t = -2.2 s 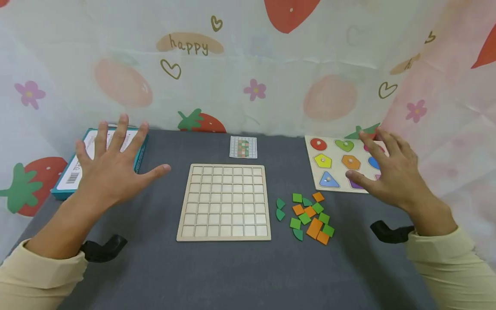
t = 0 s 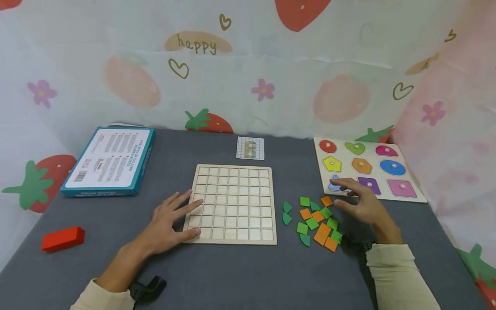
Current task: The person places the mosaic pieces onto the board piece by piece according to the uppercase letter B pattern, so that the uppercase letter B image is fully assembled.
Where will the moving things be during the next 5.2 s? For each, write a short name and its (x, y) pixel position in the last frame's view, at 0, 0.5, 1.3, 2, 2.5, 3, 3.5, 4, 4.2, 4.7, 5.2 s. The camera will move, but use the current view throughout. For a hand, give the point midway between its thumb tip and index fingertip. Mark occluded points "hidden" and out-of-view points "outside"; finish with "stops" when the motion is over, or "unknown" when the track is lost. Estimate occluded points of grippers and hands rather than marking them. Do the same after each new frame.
orange square tile: (326, 201) (326, 201) (328, 202) (337, 192) (336, 183) (321, 173) (304, 166) (282, 165) (276, 165) (265, 166) (248, 166)
right hand: (325, 190) (323, 195) (318, 199) (326, 191) (325, 182) (312, 173) (296, 167) (276, 165) (271, 165) (259, 165) (245, 166)

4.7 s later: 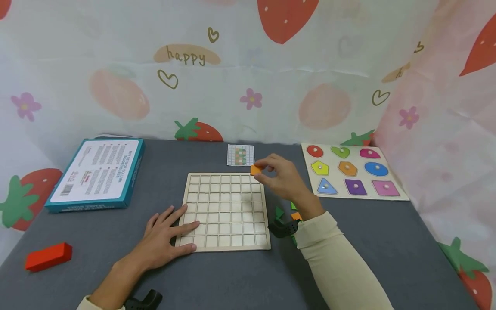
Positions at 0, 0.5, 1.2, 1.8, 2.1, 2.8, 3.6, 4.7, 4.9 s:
orange square tile: (256, 171) (240, 172) (224, 176) (216, 183) (215, 185) stops
right hand: (250, 171) (236, 172) (221, 177) (214, 182) (213, 183) (212, 184) (225, 174) (264, 180) (271, 181)

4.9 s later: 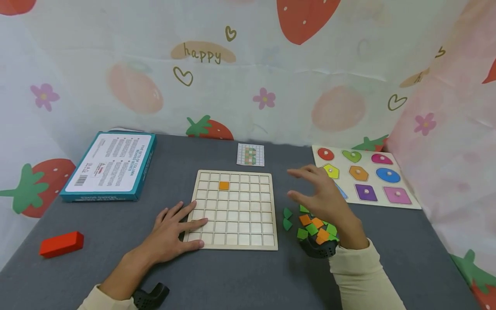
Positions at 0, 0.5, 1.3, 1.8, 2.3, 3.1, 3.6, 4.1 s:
light green square tile: (304, 208) (304, 208) (304, 208) (304, 208) (304, 207) (304, 205) (305, 201) (306, 191)
right hand: (282, 182) (295, 186) (297, 194) (297, 200) (296, 203) (296, 201) (298, 199) (299, 190)

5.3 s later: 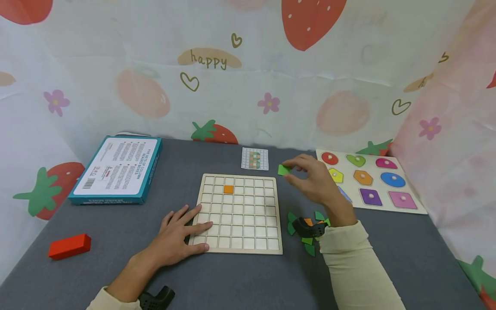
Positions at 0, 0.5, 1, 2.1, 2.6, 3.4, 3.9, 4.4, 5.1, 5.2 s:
light green square tile: (283, 170) (264, 171) (254, 171) (240, 185) (239, 188) stops
right hand: (278, 171) (261, 171) (251, 171) (237, 184) (236, 186) (242, 182) (253, 177) (271, 176) (299, 185) (302, 187)

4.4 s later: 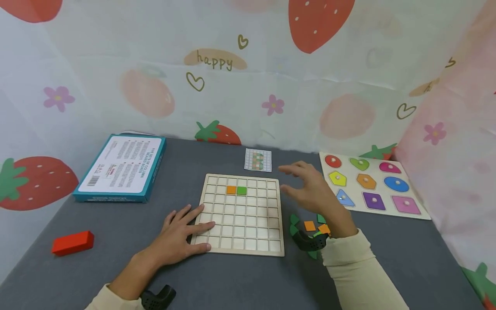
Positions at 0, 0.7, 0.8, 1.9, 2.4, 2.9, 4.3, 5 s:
dark green quarter-circle tile: (321, 219) (321, 219) (321, 219) (321, 219) (321, 217) (322, 218) (316, 189) (291, 173)
right hand: (274, 177) (302, 187) (305, 189) (311, 208) (310, 213) (311, 214) (306, 187) (282, 173)

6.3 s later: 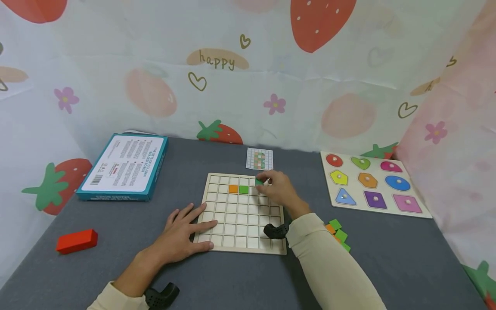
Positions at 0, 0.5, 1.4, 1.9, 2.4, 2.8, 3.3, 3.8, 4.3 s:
right hand: (252, 181) (249, 185) (250, 184) (267, 179) (285, 184) (297, 192) (305, 205) (305, 211) (303, 216)

